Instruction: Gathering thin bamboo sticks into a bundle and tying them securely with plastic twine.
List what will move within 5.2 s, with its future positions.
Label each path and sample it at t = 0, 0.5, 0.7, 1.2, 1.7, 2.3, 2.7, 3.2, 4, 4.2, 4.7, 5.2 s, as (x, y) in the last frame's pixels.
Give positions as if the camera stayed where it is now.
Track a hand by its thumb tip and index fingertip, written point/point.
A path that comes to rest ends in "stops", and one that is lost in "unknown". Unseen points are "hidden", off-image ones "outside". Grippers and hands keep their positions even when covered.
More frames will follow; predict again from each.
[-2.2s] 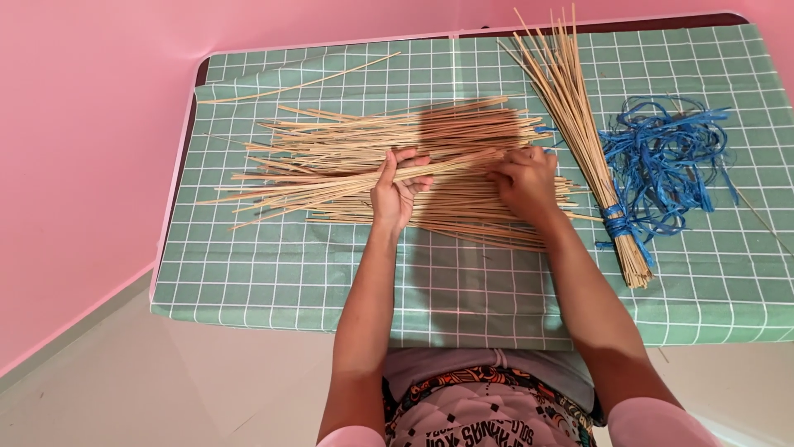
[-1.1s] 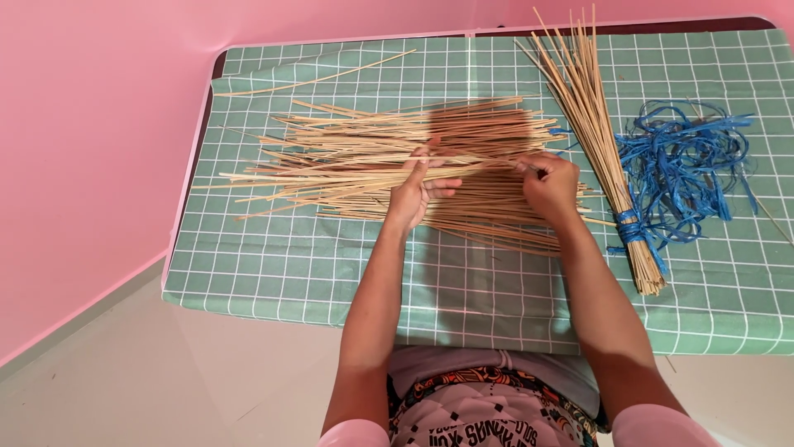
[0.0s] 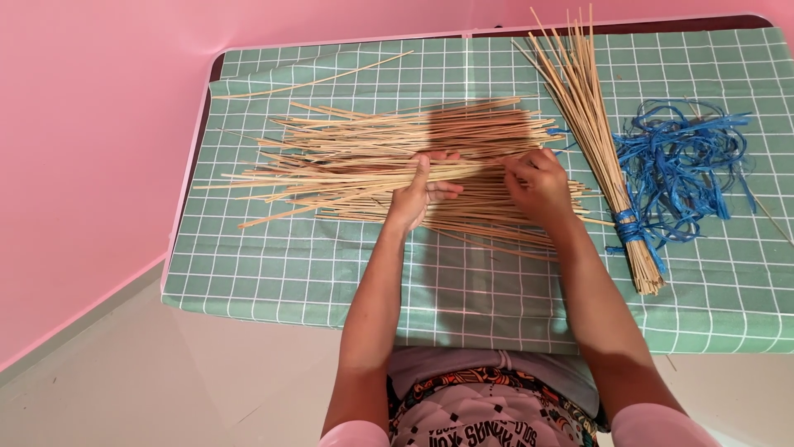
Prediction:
left hand: (421, 155)/(439, 153) (385, 152)/(406, 173) (387, 150)/(416, 169) (393, 152)/(431, 158) (412, 153)/(438, 154) (417, 155)/(445, 156) (400, 151)/(426, 148) (400, 152)/(426, 153) (420, 156)/(441, 156) (405, 151)/(434, 154) stops
right hand: (507, 167)/(499, 162) (497, 163)/(504, 145) (504, 161)/(516, 142) (522, 156)/(520, 141) (516, 159)/(511, 160) (490, 171)/(491, 171) (544, 161)/(549, 125) (512, 175)/(508, 167) (510, 167)/(497, 168) (510, 157)/(510, 156) (515, 157)/(509, 152) (517, 162)/(516, 162)

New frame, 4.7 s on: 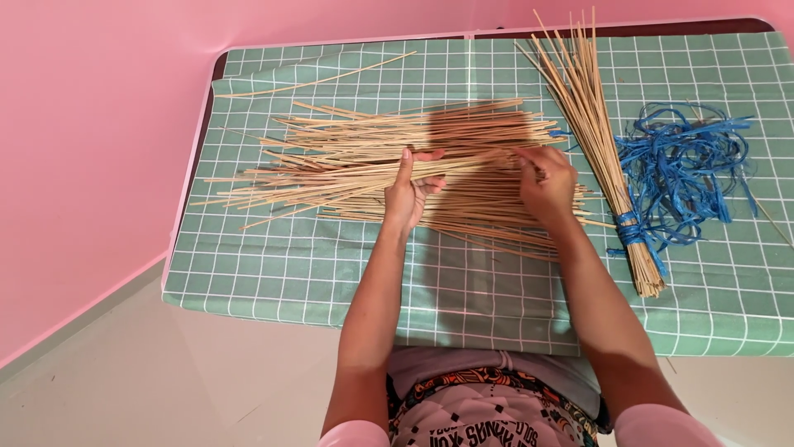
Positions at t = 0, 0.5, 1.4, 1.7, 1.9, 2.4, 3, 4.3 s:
left hand: (401, 151)/(428, 157) (404, 152)/(430, 152) (420, 158)/(438, 147) (419, 155)/(437, 146) (424, 158)/(439, 149) (411, 153)/(433, 149) (406, 154)/(426, 148) (418, 160)/(431, 146)
right hand: (517, 158)/(511, 153) (518, 163)/(518, 164) (548, 146)/(540, 145) (514, 167)/(502, 167) (521, 165)/(507, 161) (507, 159)/(510, 156) (524, 159)/(516, 147) (518, 167)/(504, 170)

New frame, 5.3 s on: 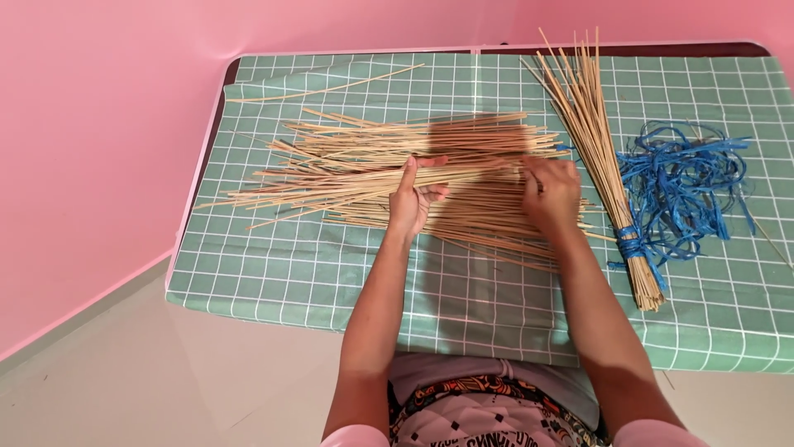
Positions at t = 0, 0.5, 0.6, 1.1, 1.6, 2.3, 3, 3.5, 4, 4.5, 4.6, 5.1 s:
left hand: (406, 157)/(429, 163) (415, 161)/(438, 162) (419, 164)/(441, 160) (428, 173)/(443, 156) (430, 168)/(440, 160) (416, 163)/(430, 157) (402, 162)/(420, 160) (412, 164)/(427, 155) (421, 178)/(433, 158) (422, 176)/(430, 151) (426, 175)/(432, 148) (415, 163)/(432, 158)
right hand: (526, 170)/(520, 155) (531, 169)/(528, 166) (539, 164)/(536, 161) (542, 162)/(537, 162) (522, 167)/(516, 167) (508, 171)/(515, 155) (520, 177)/(518, 161) (522, 171)/(521, 172) (561, 160)/(553, 158) (570, 159)/(564, 157) (557, 167)/(550, 168) (527, 169)/(526, 167)

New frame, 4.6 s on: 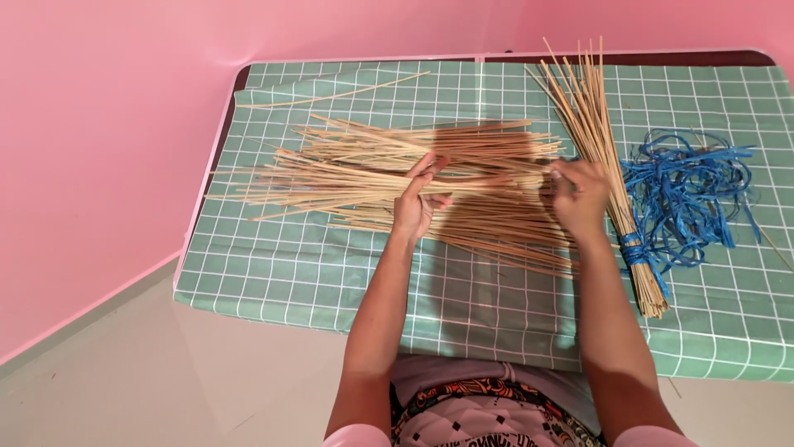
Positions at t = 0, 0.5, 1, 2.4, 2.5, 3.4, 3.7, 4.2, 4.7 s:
left hand: (428, 180)/(435, 154) (417, 168)/(434, 163) (411, 166)/(429, 165) (430, 175)/(443, 164) (430, 175)/(440, 168) (413, 168)/(421, 156) (419, 170)/(429, 159) (416, 169)/(436, 167) (415, 170)/(433, 188)
right hand: (558, 173)/(551, 174) (528, 174)/(527, 173) (526, 176)/(520, 168) (527, 177)/(518, 181) (525, 178)/(514, 184) (555, 166)/(559, 153) (521, 179)/(518, 160) (509, 193)/(501, 173) (492, 196)/(508, 160)

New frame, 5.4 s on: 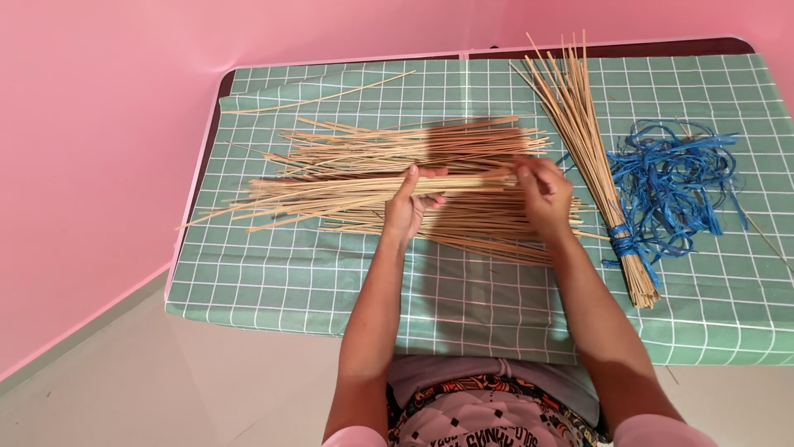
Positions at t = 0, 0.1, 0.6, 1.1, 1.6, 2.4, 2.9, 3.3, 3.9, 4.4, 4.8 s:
left hand: (411, 167)/(434, 174) (409, 167)/(433, 172) (408, 169)/(432, 169) (419, 171)/(436, 163) (405, 167)/(423, 174) (406, 167)/(424, 158) (414, 170)/(430, 159) (423, 177)/(427, 167) (423, 171)/(436, 170) (400, 168)/(413, 162) (406, 169)/(419, 163)
right hand: (514, 170)/(513, 164) (521, 169)/(523, 158) (528, 167)/(524, 166) (521, 174)/(511, 183) (534, 166)/(536, 151) (515, 180)/(513, 185) (527, 168)/(523, 168) (514, 179)/(499, 181) (489, 187)/(487, 184) (536, 165)/(537, 158) (522, 180)/(512, 170)

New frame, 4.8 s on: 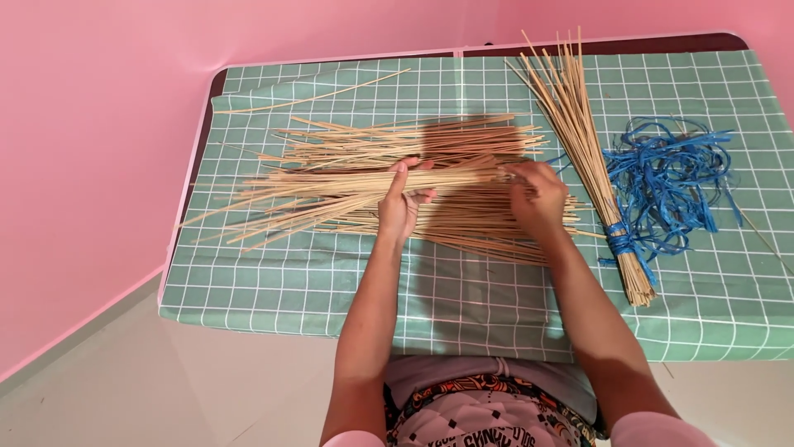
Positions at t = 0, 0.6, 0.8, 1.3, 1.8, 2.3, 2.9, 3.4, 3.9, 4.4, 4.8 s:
left hand: (399, 167)/(413, 161) (398, 168)/(413, 163) (403, 171)/(420, 164) (404, 177)/(418, 163) (417, 177)/(426, 159) (399, 165)/(421, 177) (400, 165)/(419, 177) (398, 167)/(418, 176) (402, 171)/(423, 168) stops
right hand: (515, 177)/(505, 166) (517, 181)/(516, 177) (529, 170)/(523, 169) (568, 155)/(569, 153) (530, 168)/(529, 165) (515, 171)/(522, 164) (513, 169)/(513, 163) (514, 180)/(513, 181) (544, 171)/(541, 167) (560, 163)/(559, 156) (563, 164)/(564, 160)

